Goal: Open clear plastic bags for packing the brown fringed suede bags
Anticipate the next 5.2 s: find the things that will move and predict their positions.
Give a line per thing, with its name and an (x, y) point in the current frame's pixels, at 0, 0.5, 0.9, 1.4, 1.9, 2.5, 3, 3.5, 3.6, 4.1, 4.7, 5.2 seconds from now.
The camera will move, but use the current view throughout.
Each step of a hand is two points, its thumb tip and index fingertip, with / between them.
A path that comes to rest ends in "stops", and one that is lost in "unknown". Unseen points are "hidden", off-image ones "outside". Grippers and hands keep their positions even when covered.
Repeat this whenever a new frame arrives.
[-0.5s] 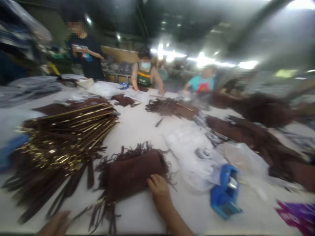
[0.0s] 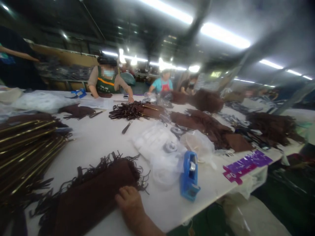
brown fringed suede bag: (93, 197) (100, 192) stops
small clear plastic sleeve: hidden hidden (172, 173) (174, 172) (174, 173) (173, 175) (158, 186) outside outside outside outside outside
right hand: (115, 200)/(117, 196) (169, 197)/(164, 193) (179, 189)/(176, 180) (179, 196)/(175, 188) (179, 197)/(174, 190) (179, 193)/(177, 188) (158, 190)/(159, 198) outside outside outside outside outside

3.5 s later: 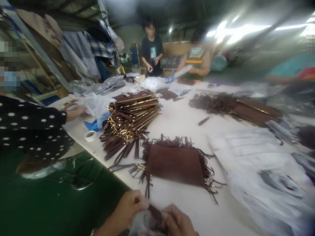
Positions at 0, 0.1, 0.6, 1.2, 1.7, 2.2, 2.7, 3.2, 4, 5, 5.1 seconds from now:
small clear plastic sleeve: (142, 220) (138, 213) (141, 191) (138, 186) (141, 188) (143, 187) (147, 193) (151, 198) (130, 194) (118, 196) (132, 192)
left hand: (149, 204)/(141, 207) (134, 205)/(129, 210) (139, 193)/(136, 193) (139, 187)/(134, 186) (141, 189)/(137, 191) (142, 192)/(141, 195) (146, 195)/(147, 194) (147, 202)/(150, 197) (133, 183)/(132, 185) (130, 183)/(130, 186) (133, 186)/(136, 186)
right hand: (163, 213)/(163, 222) (162, 197)/(161, 205) (147, 172)/(146, 187) (148, 173)/(147, 180) (151, 173)/(149, 182) (151, 173)/(151, 186) (150, 172)/(152, 191) (152, 181)/(156, 193) (147, 191)/(150, 200) (150, 184)/(153, 188) (152, 183)/(154, 191)

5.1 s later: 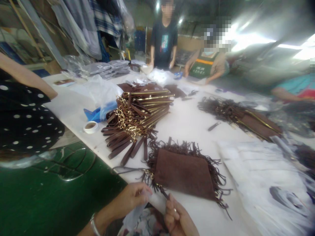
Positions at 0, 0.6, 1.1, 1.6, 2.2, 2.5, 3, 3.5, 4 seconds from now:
brown fringed suede bag: (183, 173) (184, 174) (184, 174) (184, 174) (184, 174) (184, 174) (180, 179) (181, 179) (183, 180)
small clear plastic sleeve: (148, 205) (142, 207) (139, 216) (140, 218) (137, 224) (138, 225) (137, 216) (144, 218) (146, 222)
left hand: (152, 199)/(152, 196) (145, 204)/(139, 207) (140, 214)/(135, 215) (137, 214)/(136, 215) (143, 213)/(139, 214) (148, 210)/(143, 212) (140, 208)/(135, 215) (151, 203)/(146, 210) (155, 198)/(152, 204)
right hand: (172, 196)/(171, 202) (157, 195)/(151, 198) (150, 195)/(152, 201) (150, 195)/(153, 202) (150, 196)/(154, 205) (149, 197)/(153, 206) (162, 201)/(157, 191) (164, 199)/(158, 189) (164, 202)/(157, 190)

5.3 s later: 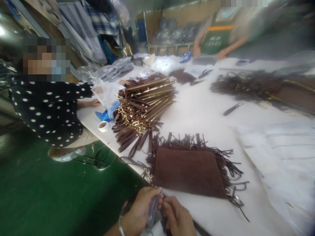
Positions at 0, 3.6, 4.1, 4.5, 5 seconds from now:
brown fringed suede bag: (188, 170) hidden hidden hidden (181, 172)

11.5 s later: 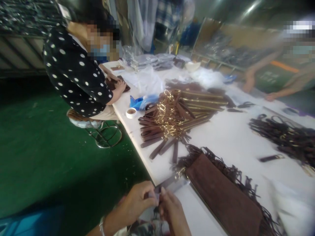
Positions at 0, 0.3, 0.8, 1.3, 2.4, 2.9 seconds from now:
small clear plastic sleeve: (154, 195) (148, 197) (149, 197) (149, 202) (142, 217) (139, 220)
left hand: (157, 200)/(153, 202) (147, 200)/(146, 202) (147, 200)/(145, 202) (148, 200)/(148, 204) (147, 201)/(145, 212) (142, 218)/(144, 230)
right hand: (162, 189)/(159, 198) (164, 186)/(165, 196) (163, 189)/(163, 196) (163, 193)/(166, 203) (166, 194)/(167, 204) (168, 198)/(168, 207)

